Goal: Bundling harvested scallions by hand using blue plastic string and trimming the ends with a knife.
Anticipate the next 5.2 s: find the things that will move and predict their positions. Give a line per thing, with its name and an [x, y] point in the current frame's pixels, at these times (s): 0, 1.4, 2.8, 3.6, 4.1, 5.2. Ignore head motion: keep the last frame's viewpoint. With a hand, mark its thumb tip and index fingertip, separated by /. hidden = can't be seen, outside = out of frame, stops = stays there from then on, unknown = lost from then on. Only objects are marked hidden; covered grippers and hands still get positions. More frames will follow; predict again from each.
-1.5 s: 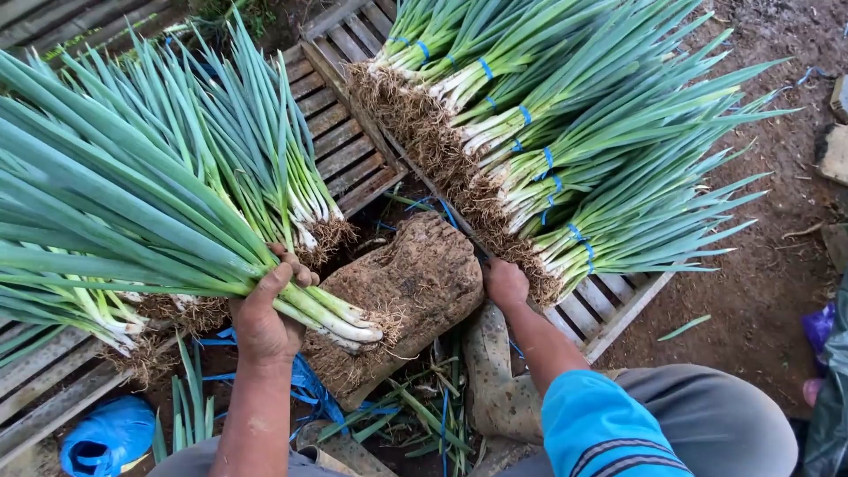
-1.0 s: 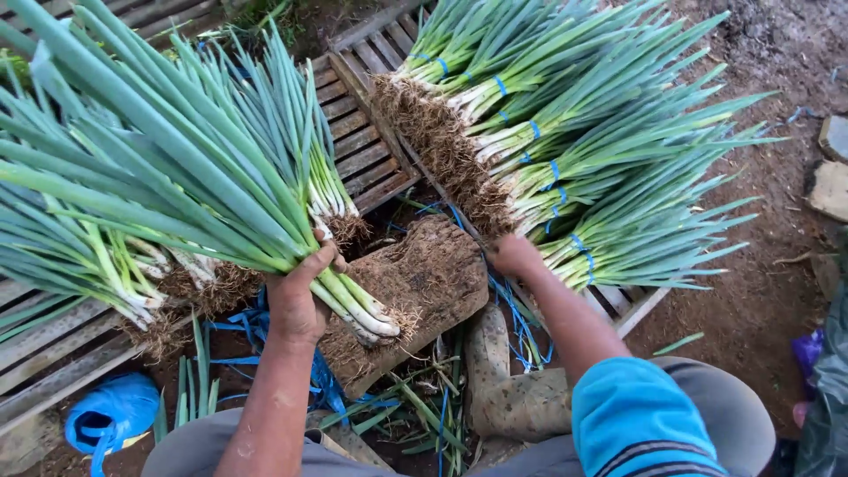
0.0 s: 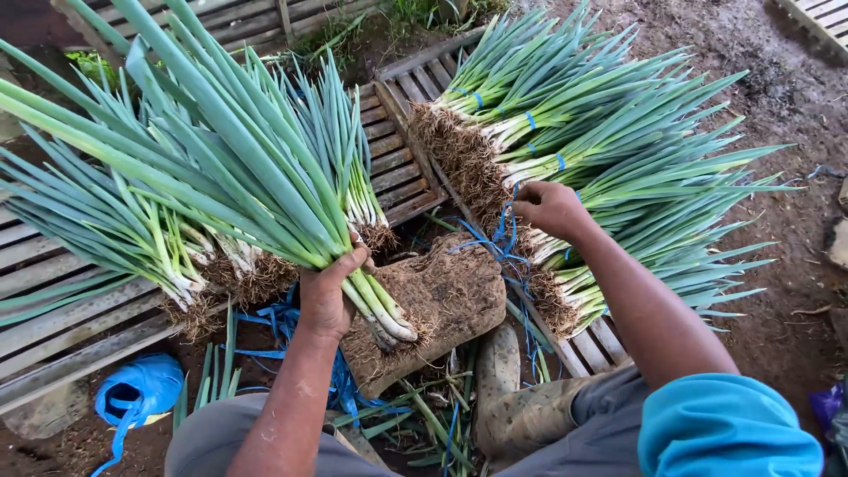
bunch of scallions: [305, 232] [336, 237] [304, 242] [363, 246] [377, 254] [393, 273]
piece of blue plastic string: [504, 232] [405, 257] [382, 253] [418, 282] [407, 284] hidden
left hand: [365, 252]/[351, 237] [389, 264]/[376, 248] [346, 254]/[344, 241] [408, 275]/[403, 266] [410, 281]/[398, 279] [424, 296]/[397, 308]
right hand: [514, 206]/[515, 202] [432, 239]/[431, 233] [417, 256]/[419, 264] [426, 277]/[426, 274] [424, 296]/[423, 297] [414, 316]/[420, 312]

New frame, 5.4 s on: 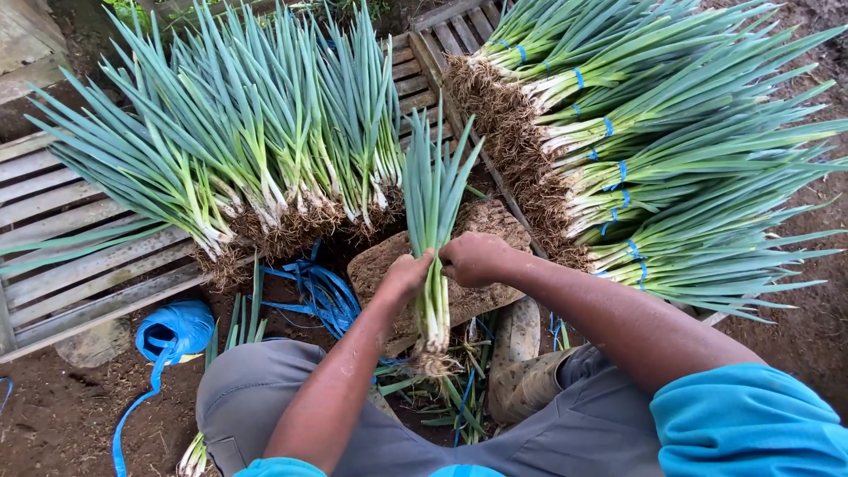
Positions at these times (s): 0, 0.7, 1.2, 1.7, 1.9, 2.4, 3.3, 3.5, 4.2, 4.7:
bunch of scallions: [429, 238] [446, 232] [446, 238] [445, 240] [446, 244] [444, 245] [442, 243] [433, 243] stops
left hand: [447, 256]/[433, 278] [454, 292]/[445, 277] [437, 271]/[433, 281] [423, 265]/[421, 272] [422, 276]/[422, 281] [417, 281]/[417, 286] [422, 287]/[421, 288] [432, 286]/[435, 285] [438, 286]/[434, 282] [421, 282]/[419, 278]
right hand: [444, 276]/[448, 277] [442, 278]/[446, 276] [448, 272]/[451, 274] [431, 294]/[429, 282] [443, 283]/[442, 275] [469, 267]/[468, 271] [481, 260]/[479, 263] [469, 260]/[470, 265] [462, 272]/[458, 273] [443, 267]/[446, 269]

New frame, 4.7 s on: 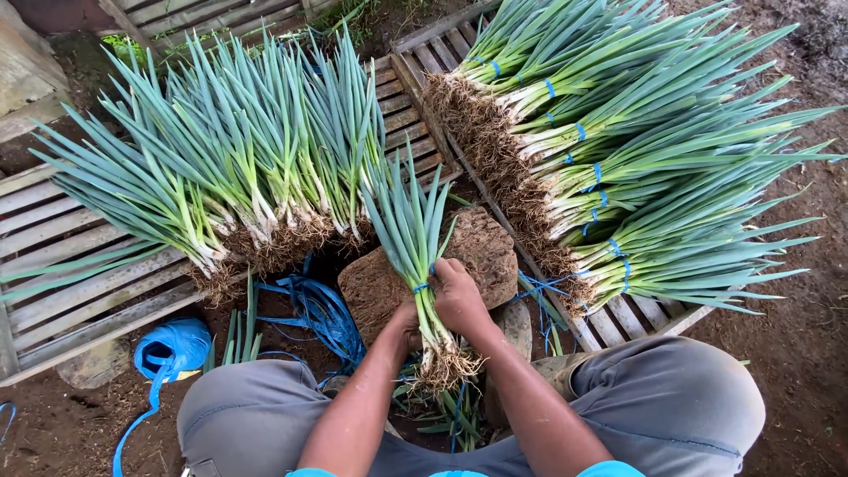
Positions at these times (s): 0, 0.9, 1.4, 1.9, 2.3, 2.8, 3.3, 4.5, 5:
bunch of scallions: [415, 258] [393, 257] [385, 263] [391, 265] [392, 264] [387, 265] [378, 264] [386, 263] [399, 261]
piece of blue plastic string: [420, 288] [404, 301] [401, 301] [406, 303] [407, 301] [402, 301] [396, 300] [403, 296] [412, 294]
left hand: [409, 296]/[407, 292] [404, 306]/[395, 296] [383, 307]/[383, 307] [377, 304]/[379, 304] [375, 306]/[376, 308] [383, 300]/[381, 305] [395, 301]/[392, 303] [407, 298]/[408, 298] [414, 296]/[413, 296]
right hand: [428, 280]/[431, 281] [406, 304]/[390, 297] [416, 304]/[410, 292] [424, 305]/[418, 300] [429, 301]/[423, 297] [419, 297]/[422, 292] [398, 294]/[403, 297] [415, 296]/[414, 289] [428, 283]/[428, 285]

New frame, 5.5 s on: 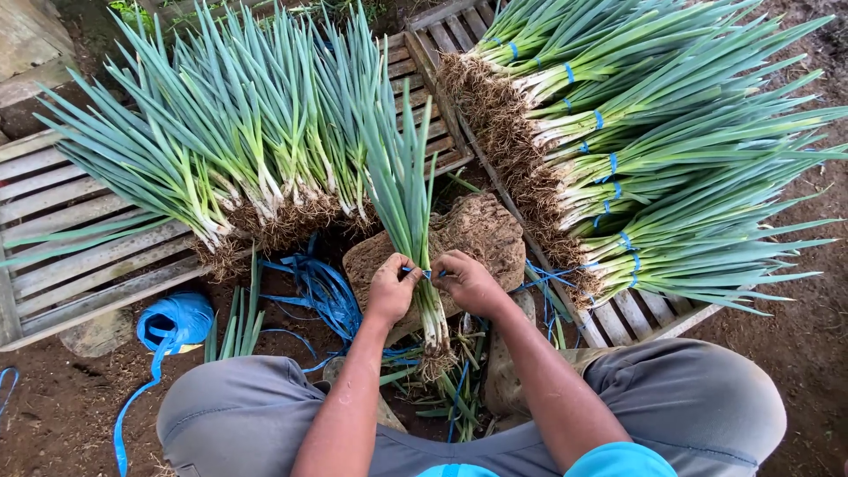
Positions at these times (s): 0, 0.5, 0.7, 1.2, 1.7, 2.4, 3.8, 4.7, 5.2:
right hand: [434, 284]/[436, 279] [429, 271]/[427, 255] [425, 278]/[418, 266] [427, 271]/[416, 267] [431, 277]/[431, 269] [426, 261]/[428, 263] [426, 278]/[433, 281] [424, 268]/[426, 264] [423, 282]/[422, 279]

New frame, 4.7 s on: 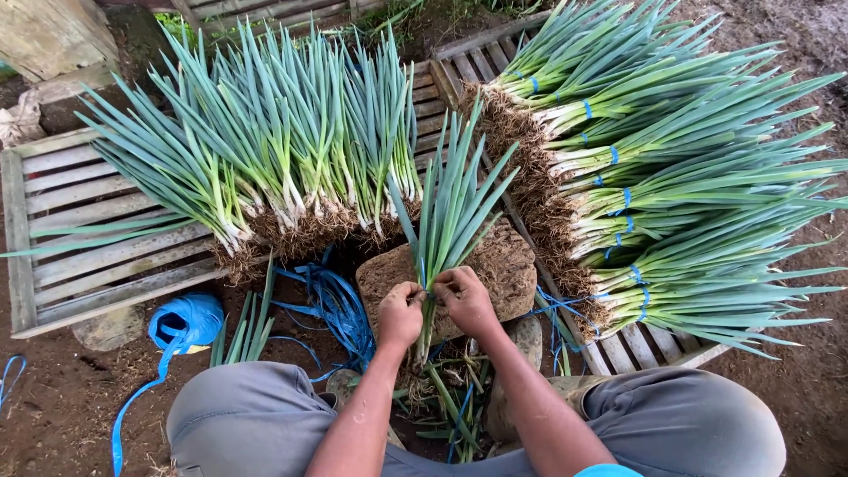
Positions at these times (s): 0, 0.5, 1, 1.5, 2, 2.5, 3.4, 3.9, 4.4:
right hand: [435, 284]/[437, 280] [433, 298]/[432, 295] [438, 299]/[438, 299] [441, 298]/[438, 295] [438, 297]/[434, 293] [434, 296]/[432, 294] [435, 297]/[430, 293] [435, 298]/[436, 297] [442, 300]/[445, 298]

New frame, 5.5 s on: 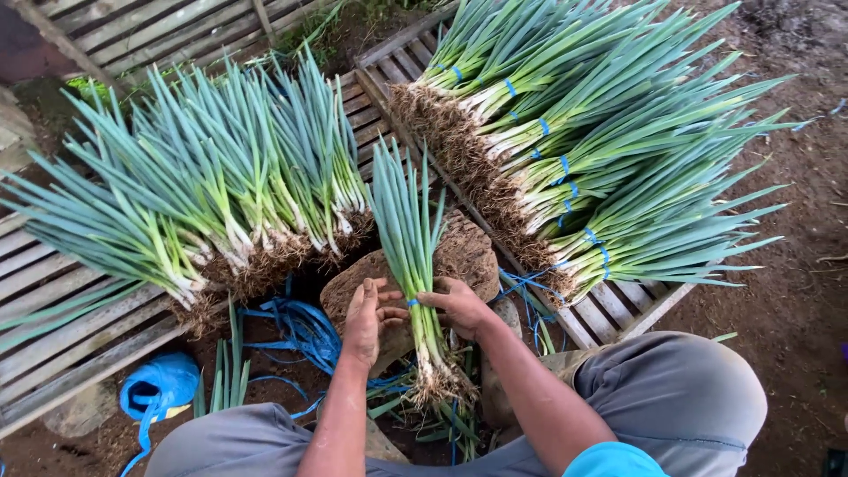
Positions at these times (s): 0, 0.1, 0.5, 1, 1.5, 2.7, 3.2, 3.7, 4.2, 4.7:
bunch of scallions: [413, 265] [413, 263] [503, 149] [621, 189] [621, 199] stops
piece of blue plastic string: [415, 302] [414, 300] [492, 181] [592, 199] [594, 207] stops
wooden chopping block: [412, 284] [412, 284] [412, 284] [412, 284] [412, 284] [412, 284] [410, 285] [412, 290] [403, 287] [390, 286]
left hand: [365, 278]/[384, 281] [367, 278]/[378, 284] [373, 283]/[365, 281] [380, 287]/[374, 292] [389, 294]/[378, 295] [331, 315]/[322, 300] [360, 325]/[332, 348] [370, 319]/[351, 344] [254, 304]/[250, 308] [217, 282]/[155, 287]
right hand: [428, 294]/[435, 283] [420, 291]/[424, 278] [509, 182]/[515, 161] [602, 196]/[619, 207] [593, 211]/[624, 203] [508, 308]/[520, 317] [468, 280]/[485, 266] [426, 280]/[438, 266] [363, 292]/[364, 273] [368, 296]/[370, 274]

